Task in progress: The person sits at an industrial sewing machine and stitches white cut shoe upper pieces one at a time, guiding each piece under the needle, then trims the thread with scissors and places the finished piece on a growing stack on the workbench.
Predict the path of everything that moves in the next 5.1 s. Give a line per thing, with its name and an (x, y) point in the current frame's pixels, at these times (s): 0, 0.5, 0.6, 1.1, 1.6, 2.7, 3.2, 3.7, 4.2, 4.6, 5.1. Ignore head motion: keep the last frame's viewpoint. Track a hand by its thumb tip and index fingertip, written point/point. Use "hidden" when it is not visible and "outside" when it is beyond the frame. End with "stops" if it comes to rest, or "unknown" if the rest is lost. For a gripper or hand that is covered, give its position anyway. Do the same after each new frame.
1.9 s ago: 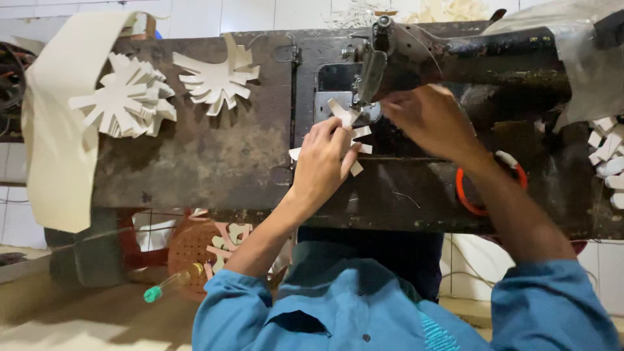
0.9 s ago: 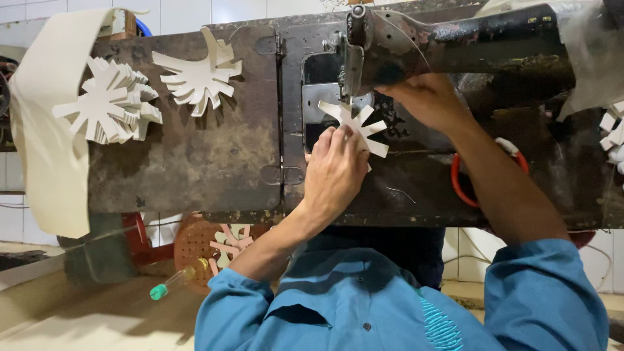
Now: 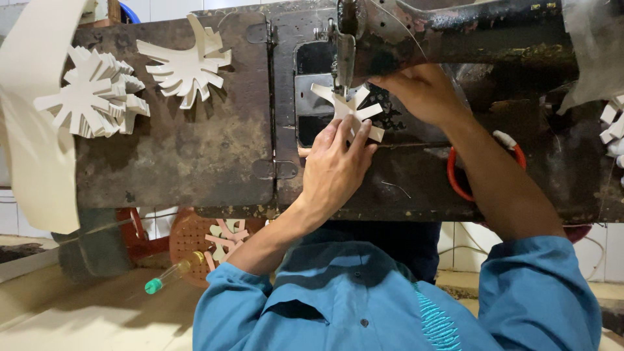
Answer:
white cut shoe upper piece: (346, 115) (341, 110) (337, 108) (326, 87) (328, 75) (325, 111) (343, 115) (343, 110) (332, 100) (328, 84) (328, 69)
left hand: (373, 148)/(367, 121) (379, 145)/(361, 117) (376, 145)/(359, 119) (322, 128)/(322, 104) (337, 104)/(330, 78) (360, 155)/(333, 118) (361, 144)/(356, 116) (362, 151)/(368, 120) (349, 135)/(340, 118) (312, 105)/(324, 81) (340, 106)/(334, 71)
right hand: (378, 81)/(387, 91) (375, 81)/(381, 85) (375, 81)/(374, 79) (377, 83)/(383, 91) (378, 80)/(371, 81) (375, 81)/(370, 70) (374, 79)/(369, 73) (373, 80)/(366, 68) (373, 82)/(366, 70) (374, 80)/(366, 74) (373, 81)/(376, 90)

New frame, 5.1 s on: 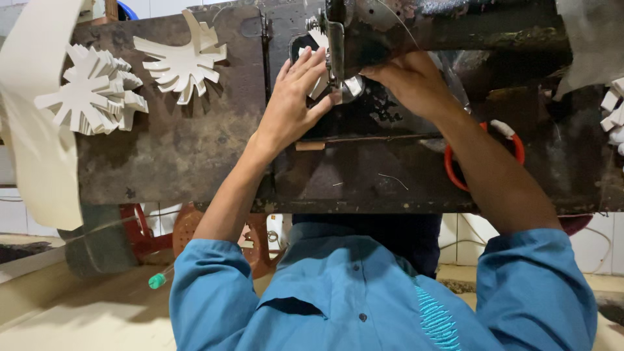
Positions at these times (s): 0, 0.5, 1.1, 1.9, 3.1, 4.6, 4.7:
white cut shoe upper piece: (323, 60) (322, 51) (309, 84) (335, 108) (322, 84) (312, 62) (313, 63)
left hand: (335, 98)/(329, 62) (335, 93)/(335, 61) (338, 129)/(317, 95) (351, 140)/(356, 114) (333, 128)/(329, 106) (329, 94)/(324, 72) (329, 97)/(322, 73)
right hand: (369, 71)/(372, 80) (367, 70)/(362, 65) (368, 71)/(362, 52) (368, 71)/(359, 55) (367, 73)/(361, 66) (366, 71)/(360, 61) (366, 71)/(359, 56)

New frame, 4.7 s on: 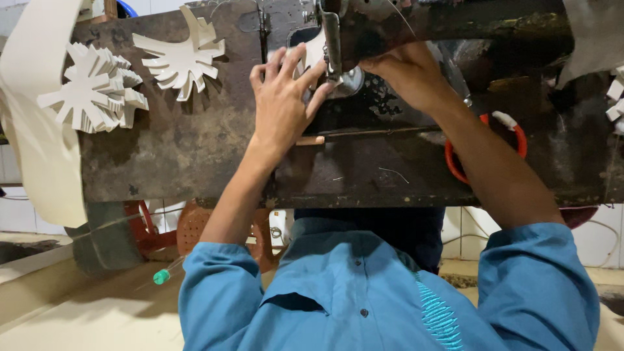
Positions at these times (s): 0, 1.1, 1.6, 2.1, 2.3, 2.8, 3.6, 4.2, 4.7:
white cut shoe upper piece: (312, 57) (336, 108) (338, 100) (323, 88) (319, 77) (329, 76) (325, 66) (305, 97) (341, 107)
left hand: (329, 91)/(321, 66) (354, 135)/(363, 109) (367, 128)/(363, 103) (368, 123)/(350, 108) (340, 118)/(330, 100) (326, 85)/(328, 57) (334, 89)/(336, 51) (345, 131)/(314, 91) (351, 132)/(339, 109)
right hand: (366, 63)/(358, 48) (367, 65)/(359, 47) (364, 64)/(358, 55) (365, 66)/(357, 53) (364, 65)/(358, 60) (362, 64)/(353, 55) (365, 65)/(360, 61) (365, 64)/(356, 50) (362, 65)/(361, 60)

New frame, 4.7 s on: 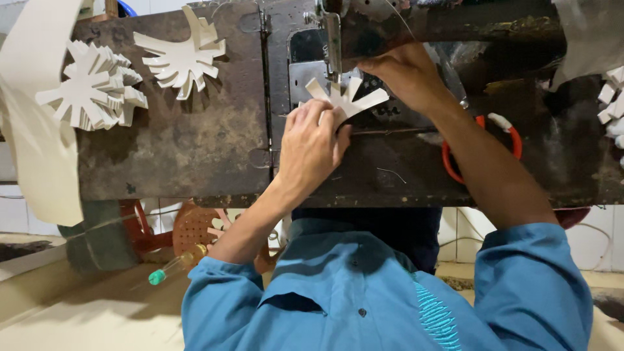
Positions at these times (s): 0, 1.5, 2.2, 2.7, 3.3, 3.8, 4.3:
white cut shoe upper piece: (340, 107) (319, 73) (318, 58) (321, 64) (296, 67) (329, 106) (331, 102)
left hand: (350, 132)/(338, 109) (298, 73)/(297, 61) (341, 94)/(329, 57) (336, 90)/(337, 54) (336, 113)/(313, 78) (371, 139)/(338, 108) (342, 122)/(334, 106)
right hand: (361, 67)/(360, 61) (364, 69)/(362, 70) (360, 65)/(353, 51) (364, 64)/(360, 62) (361, 64)/(362, 66) (362, 65)/(363, 68) (360, 66)/(354, 53)

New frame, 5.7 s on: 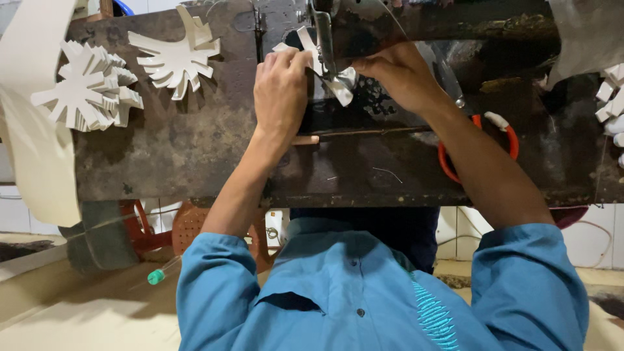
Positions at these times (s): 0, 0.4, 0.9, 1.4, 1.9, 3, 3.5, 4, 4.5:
white cut shoe upper piece: (318, 64) (315, 56) (313, 46) (307, 29) (304, 14) (311, 4) (309, 4) stops
white cut shoe upper piece: (74, 91) (74, 91) (74, 91) (74, 91) (74, 91) (74, 91) (74, 91) (72, 78) (80, 73)
left hand: (301, 71)/(307, 54) (334, 93)/(330, 51) (327, 91)/(327, 61) (322, 84)/(328, 63) (319, 81)/(327, 54) (292, 2)/outside (295, 7)/(301, 4) (79, 64)/(53, 56) (105, 67)/(115, 57)
right hand: (355, 65)/(348, 59) (354, 64)/(341, 46) (357, 62)/(349, 55) (357, 64)/(350, 58) (356, 61)/(345, 44) (367, 54)/(354, 25) (371, 52)/(359, 20) (375, 46)/(355, 18) (374, 38)/(355, 6)

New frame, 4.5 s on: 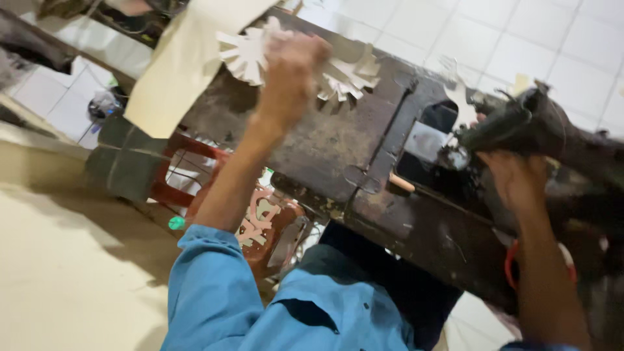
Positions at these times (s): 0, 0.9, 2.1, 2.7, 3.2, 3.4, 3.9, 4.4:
white cut shoe upper piece: (460, 98) (460, 98) hidden hidden hidden hidden (481, 97) (360, 43)
white cut shoe upper piece: (290, 51) (429, 199) (427, 191) (431, 180) (436, 175) stops
red-handled scissors: (535, 245) (535, 245) (535, 245) (535, 245) (526, 242) (490, 217) (482, 195) (499, 205)
left hand: (312, 58)/(322, 56) (435, 191)/(443, 174) (433, 199)/(440, 171) (431, 191)/(436, 162) (456, 120)/(452, 121) (465, 122)/(467, 117) (472, 104)/(476, 92) (367, 70)/(361, 67)
right hand: (499, 152)/(496, 124) (471, 162)/(468, 163) (456, 186)/(451, 169) (485, 218)/(486, 198) (521, 266)/(556, 233) (478, 234)/(510, 218) (475, 206)/(495, 204) (489, 210)/(516, 197)

